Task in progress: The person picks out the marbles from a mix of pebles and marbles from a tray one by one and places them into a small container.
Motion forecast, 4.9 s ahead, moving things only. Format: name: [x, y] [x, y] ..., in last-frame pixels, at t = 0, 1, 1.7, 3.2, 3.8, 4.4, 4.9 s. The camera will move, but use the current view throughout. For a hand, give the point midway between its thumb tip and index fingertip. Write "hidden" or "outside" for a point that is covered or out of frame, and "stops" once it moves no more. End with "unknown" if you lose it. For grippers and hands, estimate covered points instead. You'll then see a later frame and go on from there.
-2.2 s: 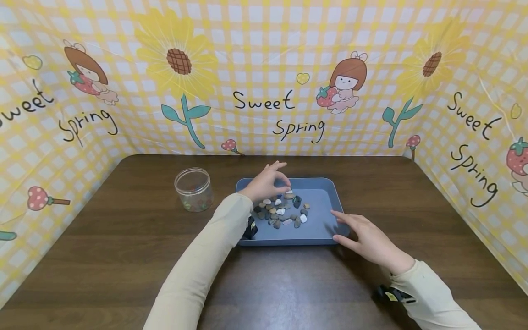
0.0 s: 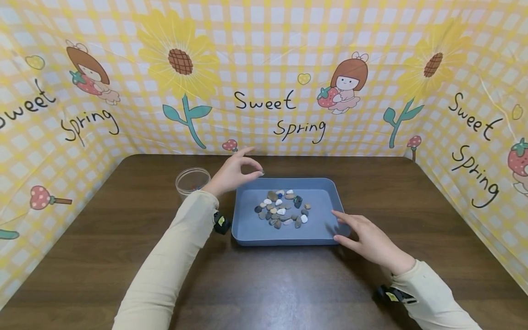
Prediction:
clear glass marble: [262, 172] [228, 167] [210, 169] hidden hidden hidden hidden
left hand: [252, 173] [219, 168] [200, 171] [200, 170] [241, 167] [270, 174] [274, 182]

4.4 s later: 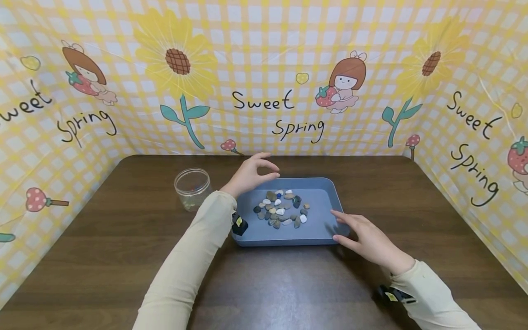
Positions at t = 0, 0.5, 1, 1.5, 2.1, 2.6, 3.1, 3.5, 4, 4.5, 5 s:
blue marble: [279, 195] [279, 195] [279, 195] [279, 195] [279, 195] [279, 194] [279, 190] [276, 187] [274, 182] [272, 178] [267, 175]
left hand: [269, 174] [273, 182] [272, 190] [272, 194] [270, 196] [270, 196] [269, 192] [267, 188] [264, 184] [262, 179] [258, 177]

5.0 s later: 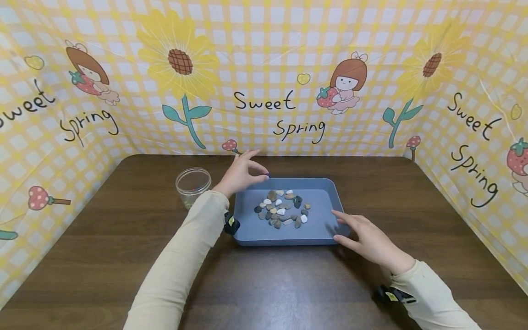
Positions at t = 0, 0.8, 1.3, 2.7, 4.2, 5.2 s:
blue marble: [268, 175] [257, 174] [245, 171] [212, 169] hidden hidden
left hand: [259, 177] [248, 174] [237, 171] [203, 170] [197, 177] [251, 166]

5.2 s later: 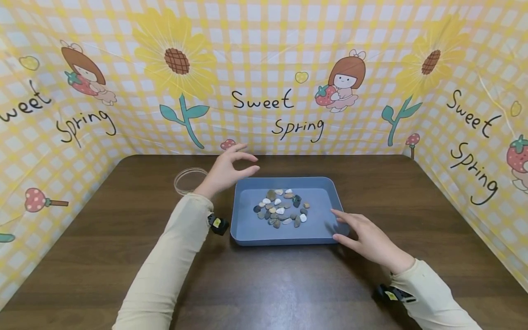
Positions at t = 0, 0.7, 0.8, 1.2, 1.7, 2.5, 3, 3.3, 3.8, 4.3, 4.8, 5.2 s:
green glass marble: [296, 200] [296, 200] [296, 200] [296, 200] [296, 200] [297, 199] [296, 199] [296, 197] [295, 192] [291, 189] [285, 186] [281, 183]
left hand: [249, 165] [281, 180] [283, 183] [287, 190] [289, 195] [287, 198] [286, 200] [286, 197] [284, 193] [281, 191] [276, 187] [271, 185]

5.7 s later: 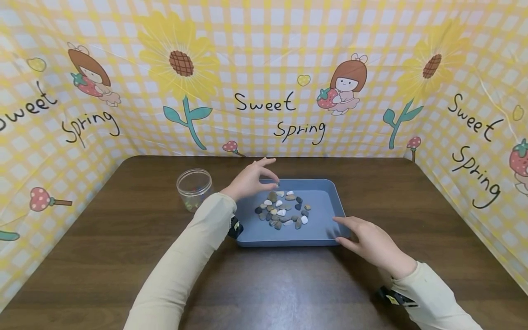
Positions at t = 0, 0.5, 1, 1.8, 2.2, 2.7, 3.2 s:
green glass marble: [278, 183] [271, 179] [261, 175] [233, 173] [217, 170] [208, 173] hidden
left hand: [269, 185] [262, 180] [251, 176] [224, 174] [208, 171] [199, 173] [199, 179]

